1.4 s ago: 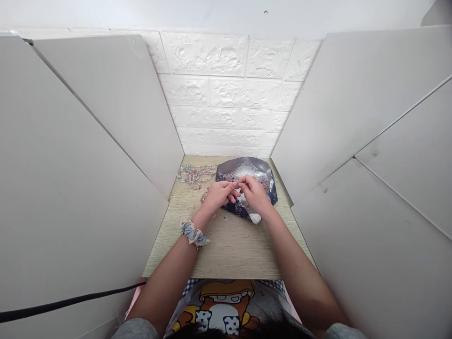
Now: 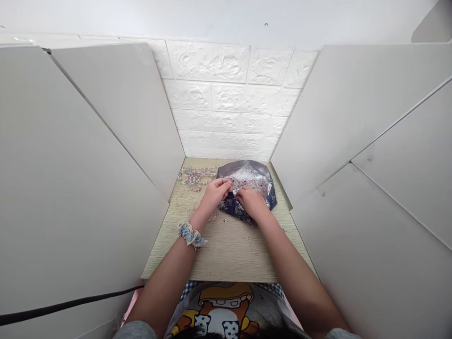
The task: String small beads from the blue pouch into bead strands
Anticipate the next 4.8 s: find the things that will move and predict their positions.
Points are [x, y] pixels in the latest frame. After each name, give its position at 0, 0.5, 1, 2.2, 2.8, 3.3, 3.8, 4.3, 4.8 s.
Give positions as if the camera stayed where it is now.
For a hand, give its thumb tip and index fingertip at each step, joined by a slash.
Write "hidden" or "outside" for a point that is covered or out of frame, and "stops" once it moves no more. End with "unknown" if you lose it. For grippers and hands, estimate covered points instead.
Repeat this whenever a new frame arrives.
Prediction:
thread with small beads: [211, 216] [203, 200] [204, 200] [204, 199] [204, 200] [203, 200] [204, 200] [203, 199] [210, 216]
left hand: [233, 183]/[231, 188] [239, 185]/[237, 192] [238, 186]/[236, 192] [238, 186]/[236, 192] [238, 186]/[236, 192] [238, 186]/[235, 193] [238, 187]/[236, 193] [238, 187]/[239, 194] [233, 185]/[237, 190]
right hand: [238, 196]/[237, 200] [241, 181]/[238, 185] [239, 184]/[237, 185] stops

